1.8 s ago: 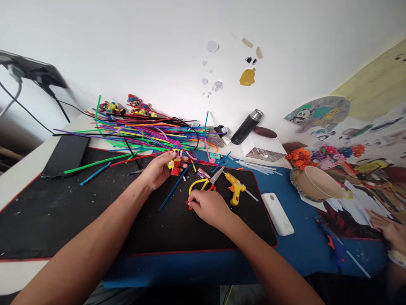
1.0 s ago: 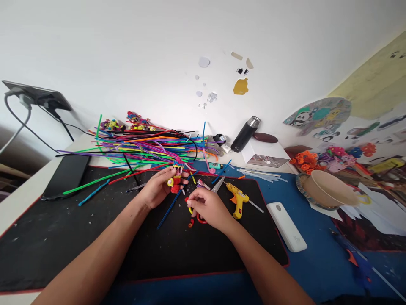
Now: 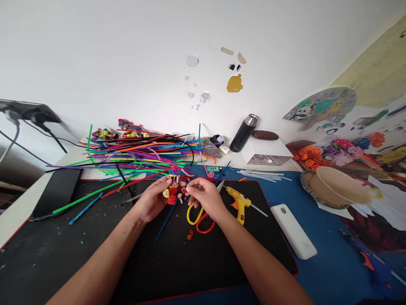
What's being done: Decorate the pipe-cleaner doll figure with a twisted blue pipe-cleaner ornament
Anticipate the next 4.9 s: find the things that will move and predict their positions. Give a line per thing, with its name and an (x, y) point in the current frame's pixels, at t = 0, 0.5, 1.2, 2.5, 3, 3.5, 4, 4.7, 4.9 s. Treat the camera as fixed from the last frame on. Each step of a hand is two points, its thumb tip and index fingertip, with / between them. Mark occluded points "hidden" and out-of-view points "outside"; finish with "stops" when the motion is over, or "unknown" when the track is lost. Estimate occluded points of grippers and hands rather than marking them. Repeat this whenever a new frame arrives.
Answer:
multicolored pipe-cleaner doll: (173, 187) (177, 185) (182, 188) (181, 186) (181, 187) (179, 185) (172, 181) stops
small red pipe-cleaner coil: (185, 191) (187, 176) (189, 178) (189, 179) (189, 179) (189, 178) (182, 185) stops
left hand: (175, 180)/(178, 181) (180, 182)/(181, 178) (186, 188)/(186, 178) (186, 191)/(185, 173) (188, 195)/(185, 172) (184, 188)/(182, 172) (182, 186)/(178, 179) stops
right hand: (186, 187)/(189, 188) (189, 173)/(191, 174) (192, 177)/(189, 178) (192, 180)/(188, 178) (193, 180)/(188, 178) (193, 180)/(189, 178) (186, 185)/(182, 184) (181, 189)/(180, 187) (180, 188)/(181, 189)

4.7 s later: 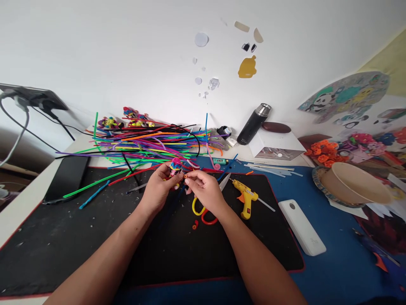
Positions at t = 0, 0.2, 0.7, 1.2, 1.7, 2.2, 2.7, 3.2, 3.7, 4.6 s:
left hand: (186, 173)/(180, 170) (187, 175)/(182, 171) (187, 176)/(182, 170) (187, 176)/(183, 169) (189, 178)/(184, 170) (188, 176)/(183, 170) (187, 176)/(182, 171) (188, 177)/(183, 171) (188, 177)/(184, 171) (178, 164)/(182, 166)

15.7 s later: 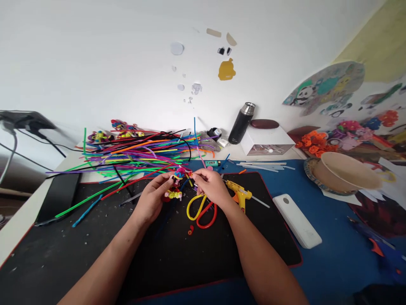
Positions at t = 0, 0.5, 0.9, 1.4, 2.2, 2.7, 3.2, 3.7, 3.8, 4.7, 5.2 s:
left hand: (175, 179)/(176, 175) (174, 178)/(174, 174) (176, 179)/(174, 174) (178, 184)/(174, 175) (175, 181)/(175, 175) (171, 178)/(171, 167) (171, 177)/(170, 174) (171, 177)/(170, 175) (171, 177)/(170, 175) (172, 177)/(170, 176) (170, 177)/(168, 173)

